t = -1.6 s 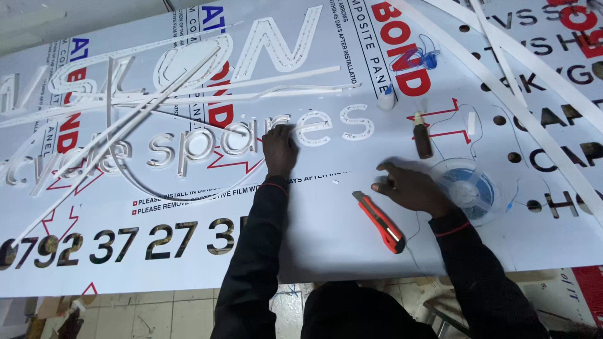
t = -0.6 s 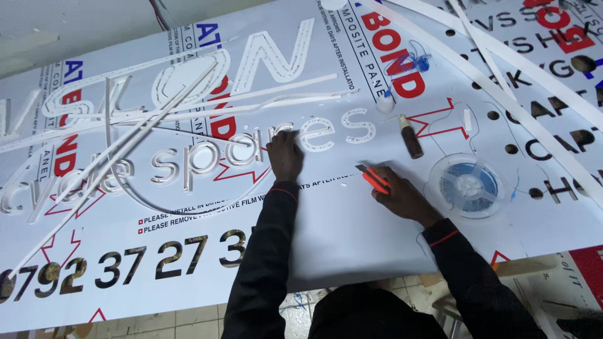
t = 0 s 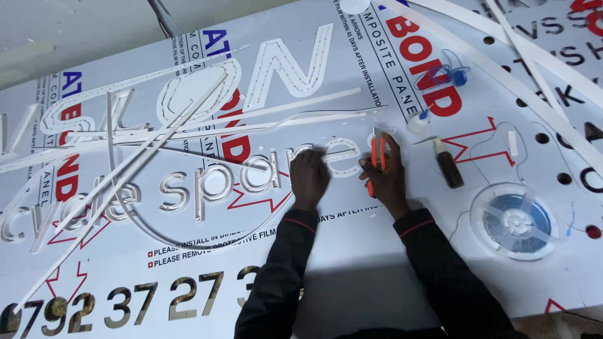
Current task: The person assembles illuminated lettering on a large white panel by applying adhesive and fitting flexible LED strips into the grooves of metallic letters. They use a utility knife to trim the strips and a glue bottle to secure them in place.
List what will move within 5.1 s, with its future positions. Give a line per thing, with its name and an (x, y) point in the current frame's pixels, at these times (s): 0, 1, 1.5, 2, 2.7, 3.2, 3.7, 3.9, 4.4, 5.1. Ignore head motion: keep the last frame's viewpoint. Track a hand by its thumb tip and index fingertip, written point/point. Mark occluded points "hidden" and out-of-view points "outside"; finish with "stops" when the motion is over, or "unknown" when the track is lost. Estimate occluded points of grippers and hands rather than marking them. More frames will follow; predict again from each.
orange utility knife: (376, 162) (377, 214) (351, 207) (347, 202) (347, 196) (407, 179) (416, 194) (424, 191) stops
long flexible white strip: (212, 248) (238, 190) (230, 202) (230, 205) (221, 225) (210, 239) (213, 236) (232, 232) (283, 212) (308, 169)
left hand: (322, 168)/(326, 156) (316, 164)/(322, 162) (316, 167)/(322, 163) (318, 168)/(323, 165) (319, 170)/(323, 165) (316, 165)/(320, 153) (334, 173)/(342, 164) (357, 195)/(360, 180) (283, 213)/(278, 211) (315, 185)/(303, 171)
right hand: (363, 165)/(385, 140) (370, 220)/(370, 200) (345, 208)/(342, 185) (340, 202)/(338, 180) (341, 201)/(336, 176) (392, 186)/(402, 157) (395, 193)/(409, 167) (364, 197)/(364, 188) (457, 179)/(459, 170) (390, 195)/(391, 177)

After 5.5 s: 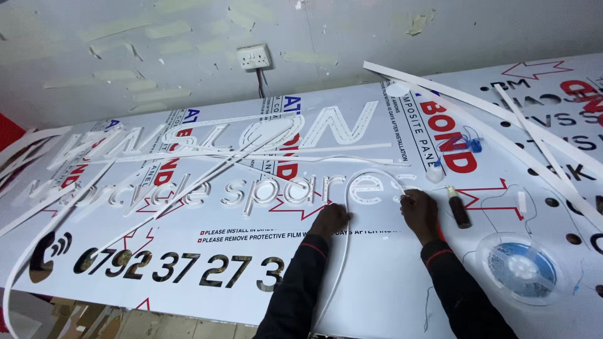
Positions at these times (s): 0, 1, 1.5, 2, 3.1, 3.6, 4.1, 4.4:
long flexible white strip: (348, 212) (336, 212) (338, 213) (327, 226) (326, 223) stops
left hand: (355, 216)/(350, 220) (344, 194)/(340, 197) (378, 174)/(381, 172) (371, 183)/(375, 182) (376, 180)/(381, 179) (373, 181)/(375, 182) (372, 184)/(376, 185) (369, 189)/(379, 186)
right hand: (401, 196)/(403, 192) (398, 181)/(397, 178) (387, 183)/(387, 181) (381, 185)/(379, 180) (385, 185)/(383, 182) (382, 185)/(380, 181) (380, 187)/(379, 183) (389, 185)/(389, 183)

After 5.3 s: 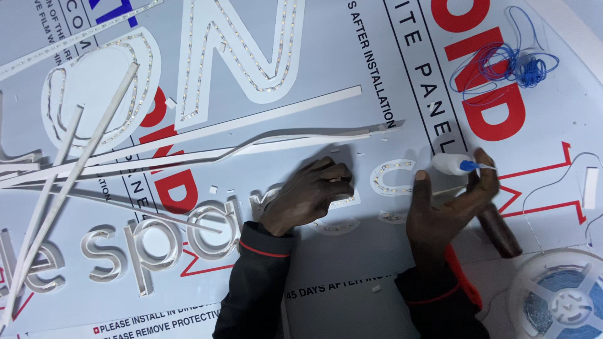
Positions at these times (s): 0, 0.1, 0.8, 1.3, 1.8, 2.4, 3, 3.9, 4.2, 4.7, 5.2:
white glue bottle with blue nozzle: (453, 165) (449, 165) (411, 178) (429, 192) (403, 218) (396, 206) (392, 207) (391, 206) (393, 202) (389, 199) (462, 187)
long flexible white strip: (285, 315) (285, 315) (282, 309) (283, 318) (285, 327) (285, 330) (285, 327) (284, 324) (286, 319) (288, 318) (286, 323)
left hand: (340, 194)/(350, 201) (330, 197)/(350, 200) (336, 195)/(359, 197) (334, 200)/(357, 197) (339, 199)/(358, 200) (343, 198)/(358, 205) (339, 200)/(362, 200) (335, 198)/(363, 196) (334, 200)/(356, 201) (334, 195)/(351, 204) (336, 196)/(357, 201)
right hand: (424, 176)/(479, 167) (423, 174)/(463, 158) (396, 182)/(426, 156) (405, 198)/(438, 192) (396, 229)/(408, 212) (388, 216)/(400, 204) (380, 217)/(395, 203) (379, 215)/(395, 201) (384, 213)/(398, 199) (377, 205)/(391, 196) (443, 189)/(484, 174)

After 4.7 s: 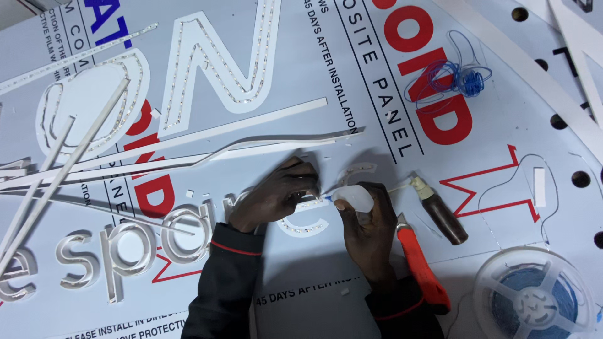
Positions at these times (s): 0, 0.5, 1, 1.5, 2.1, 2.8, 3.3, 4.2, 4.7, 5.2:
white glue bottle with blue nozzle: (352, 199) (414, 184) (417, 178) (392, 172) (387, 172) (387, 172) (387, 172) (387, 172) (372, 172) (339, 196)
brown spray bottle: (440, 213) (440, 213) (440, 213) (440, 213) (465, 205) (364, 209) (361, 205) (450, 189) (439, 199) (439, 199)
left hand: (303, 198)/(318, 205) (306, 199)/(324, 203) (304, 203)/(320, 205) (308, 204)/(321, 204) (309, 198)/(313, 207) (315, 200)/(325, 200) (311, 200)/(323, 202) (312, 201)/(318, 209) (314, 201)/(318, 207) (310, 196)/(317, 181)
right hand: (340, 204)/(354, 196) (396, 185)/(434, 171) (403, 187)/(423, 173) (384, 186)/(403, 167) (439, 207)/(452, 185) (338, 207)/(365, 231) (340, 203)/(358, 225) (459, 200)/(493, 192) (360, 179)/(366, 164) (323, 198)/(330, 192)

